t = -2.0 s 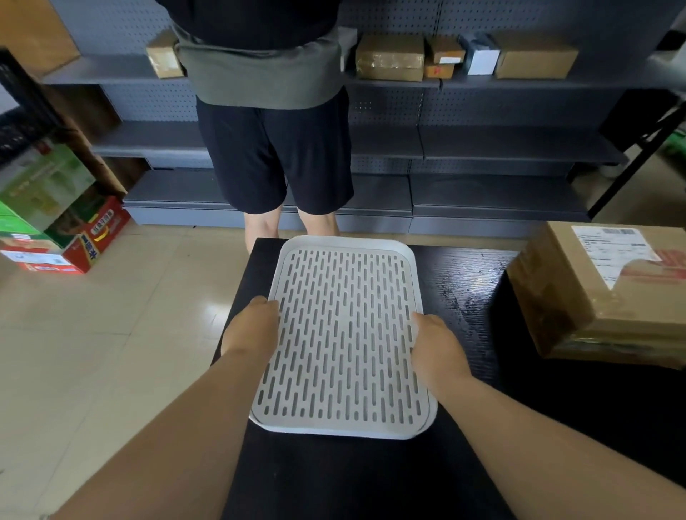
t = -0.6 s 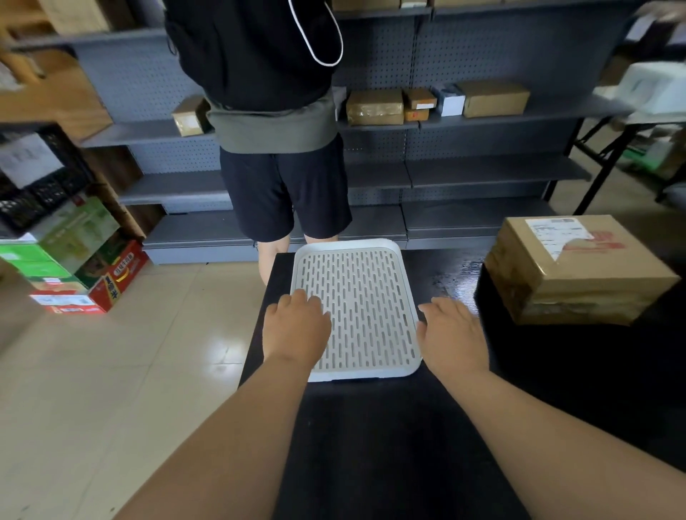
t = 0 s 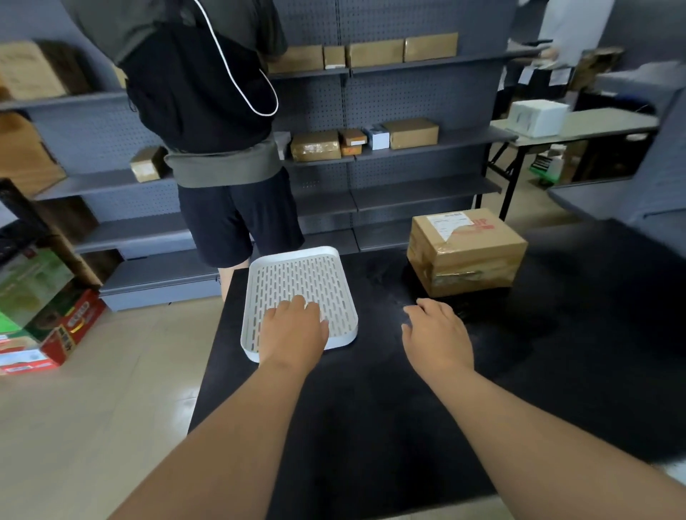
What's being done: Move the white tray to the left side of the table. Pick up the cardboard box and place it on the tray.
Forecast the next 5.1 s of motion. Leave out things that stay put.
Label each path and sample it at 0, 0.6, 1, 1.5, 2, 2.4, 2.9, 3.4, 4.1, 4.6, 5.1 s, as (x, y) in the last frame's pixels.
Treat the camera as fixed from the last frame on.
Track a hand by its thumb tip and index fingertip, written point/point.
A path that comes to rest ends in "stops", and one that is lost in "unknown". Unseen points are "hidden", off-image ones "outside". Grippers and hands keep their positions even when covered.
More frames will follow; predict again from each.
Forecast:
cardboard box with label and red print: (464, 251) (464, 251) (464, 251) (464, 251) (460, 251) (462, 249) (463, 239) (469, 239) (454, 227) (375, 242) (300, 254)
left hand: (323, 313)/(312, 305) (489, 318)/(463, 308) (502, 302)/(476, 295) (456, 241)/(436, 239) (439, 232)/(429, 232) (441, 230)/(426, 227) (442, 214)/(407, 201) (450, 225)/(419, 226) (439, 244)/(402, 232) (346, 259)/(326, 251) (266, 251)/(255, 254)
right hand: (404, 317)/(407, 296) (581, 322)/(571, 299) (584, 306)/(573, 285) (527, 246)/(524, 238) (502, 231)/(501, 226) (504, 233)/(503, 224) (515, 233)/(511, 218) (519, 224)/(520, 205) (480, 218)/(490, 208) (397, 236)/(409, 213) (320, 244)/(323, 234)

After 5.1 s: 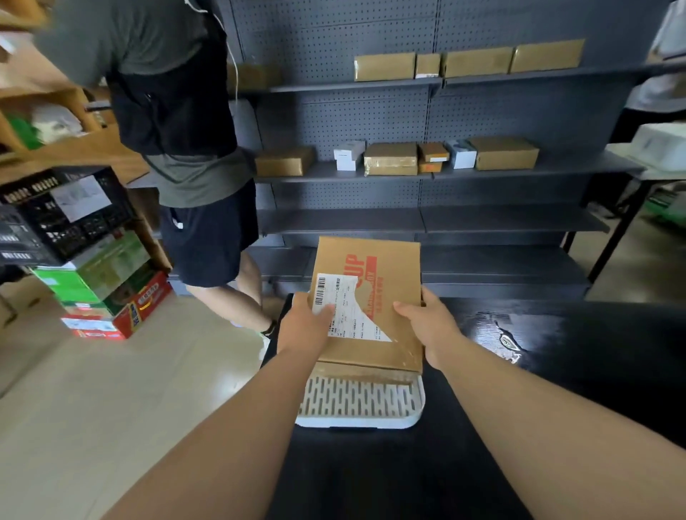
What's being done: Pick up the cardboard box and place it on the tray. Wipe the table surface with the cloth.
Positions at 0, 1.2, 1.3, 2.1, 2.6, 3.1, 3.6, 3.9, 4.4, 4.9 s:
cardboard box with label and red print: (367, 308) (361, 317) (361, 316) (359, 317) (342, 306) stops
left hand: (328, 303)/(314, 302) (318, 299)/(313, 289) (318, 299)/(315, 288) (321, 296)/(315, 287) (342, 285)/(334, 276) (482, 333)/(458, 322) (616, 417)/(570, 389) (635, 459)/(584, 422) outside/(658, 504) outside
right hand: (394, 302)/(398, 288) (394, 302)/(390, 284) (393, 298)/(389, 284) (375, 300)/(385, 286) (400, 295)/(401, 287) (548, 339)/(538, 317) outside/(668, 382) outside/(685, 426) outside outside

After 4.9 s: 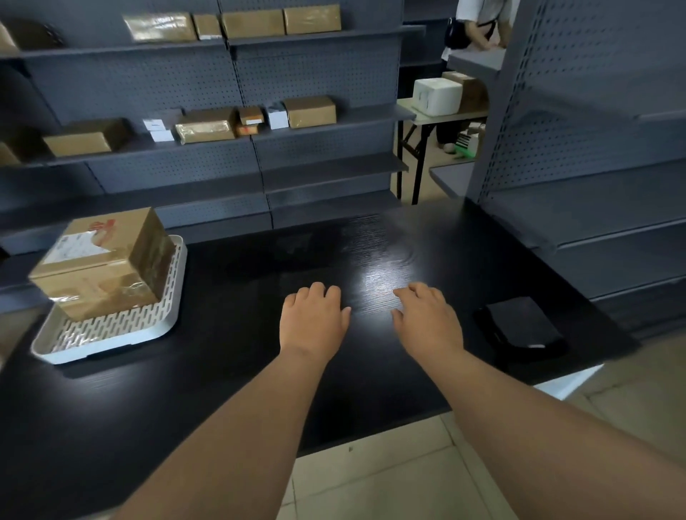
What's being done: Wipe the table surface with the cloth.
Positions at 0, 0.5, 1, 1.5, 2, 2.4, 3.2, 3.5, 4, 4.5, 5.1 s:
dark gray folded cloth: (523, 326) (523, 326) (510, 332) (510, 332) (505, 326) (453, 314) (339, 315) (317, 315) (295, 291) (293, 266) (275, 262)
left hand: (348, 302)/(335, 286) (433, 283)/(415, 273) (458, 300)/(441, 291) (457, 301)/(441, 294) (438, 294)/(420, 287) (389, 298)/(371, 290) (247, 317)/(239, 309) (235, 318)/(230, 307) (233, 297)/(231, 290) (237, 293)/(237, 281) (233, 297)/(238, 284)
right hand: (393, 305)/(395, 283) (478, 292)/(477, 277) (482, 328)/(498, 300) (496, 325)/(498, 299) (500, 317)/(491, 298) (452, 308)/(441, 293) (305, 307)/(311, 295) (279, 320)/(280, 306) (261, 294)/(263, 280) (265, 265)/(265, 253) (250, 263)/(246, 250)

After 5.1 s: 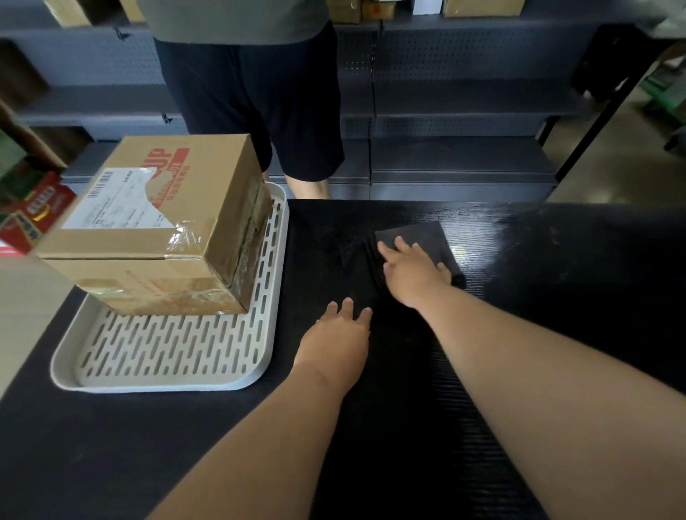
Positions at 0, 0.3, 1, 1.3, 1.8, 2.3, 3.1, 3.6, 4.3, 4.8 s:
dark gray folded cloth: (416, 256) (525, 296) (424, 330) (422, 289) (353, 248) (395, 254) (507, 353) (580, 375) (479, 298) (498, 243)
left hand: (361, 327)/(366, 298) (364, 326)/(368, 296) (337, 323)/(332, 303) (338, 320)/(335, 295) (333, 324)/(336, 296) (334, 326)/(339, 297) (339, 333)/(333, 308) (373, 358)/(369, 327) (421, 328)/(412, 301) (450, 300)/(439, 280)
right hand: (390, 265)/(384, 235) (489, 287)/(491, 265) (382, 336)/(383, 302) (391, 288)/(384, 263) (331, 260)/(318, 240) (368, 260)/(359, 240) (456, 350)/(455, 320) (528, 366)/(530, 333) (448, 300)/(439, 273) (470, 245)/(460, 222)

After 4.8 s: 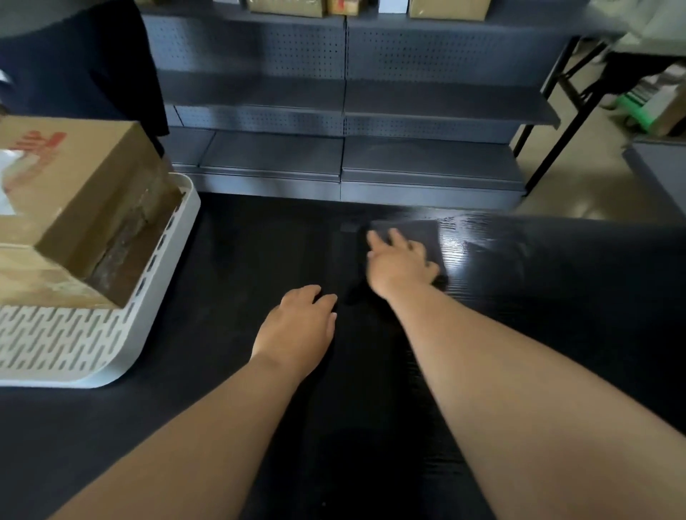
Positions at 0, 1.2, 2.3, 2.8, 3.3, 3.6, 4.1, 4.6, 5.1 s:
dark gray folded cloth: (404, 250) (514, 295) (572, 391) (485, 422) (485, 430) (432, 424) (519, 327) (534, 257) (538, 240)
left hand: (336, 305)/(335, 284) (357, 312)/(348, 298) (336, 355)/(326, 330) (299, 384)/(294, 349) (302, 398)/(300, 362) (327, 381)/(324, 347) (387, 329)/(383, 301) (402, 308)/(400, 280) (403, 309)/(400, 281)
right hand: (374, 250)/(371, 226) (475, 288)/(472, 262) (527, 378)/(531, 347) (440, 416)/(444, 379) (441, 421)/(447, 382) (386, 426)/(392, 381) (477, 319)/(478, 293) (502, 250)/(505, 227) (507, 231)/(510, 215)

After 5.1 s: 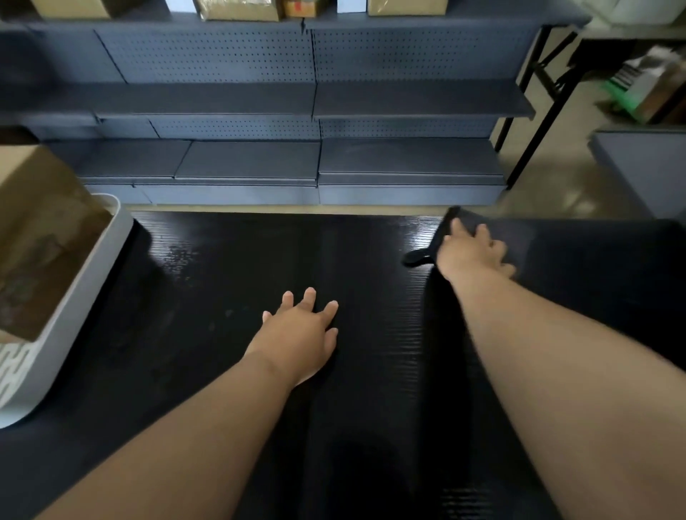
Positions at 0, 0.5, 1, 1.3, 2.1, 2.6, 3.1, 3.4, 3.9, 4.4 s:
dark gray folded cloth: (480, 243) (503, 317) (323, 382) (327, 392) (255, 434) (261, 354) (254, 291) (369, 254) (216, 274) (155, 350)
left hand: (331, 326)/(333, 295) (325, 319)/(329, 295) (216, 338)/(220, 309) (172, 366)/(181, 337) (176, 367)/(193, 333) (193, 342)/(205, 315) (192, 301)/(197, 282) (188, 290)/(194, 276) (153, 281)/(161, 274) (133, 296)/(143, 289)
right hand: (447, 236)/(452, 218) (464, 303)/(469, 279) (282, 399)/(284, 359) (282, 385)/(292, 351) (214, 438)/(225, 395) (231, 365)/(235, 330) (220, 307)/(216, 278) (339, 250)/(346, 228) (194, 292)/(183, 277) (108, 395)/(98, 379)

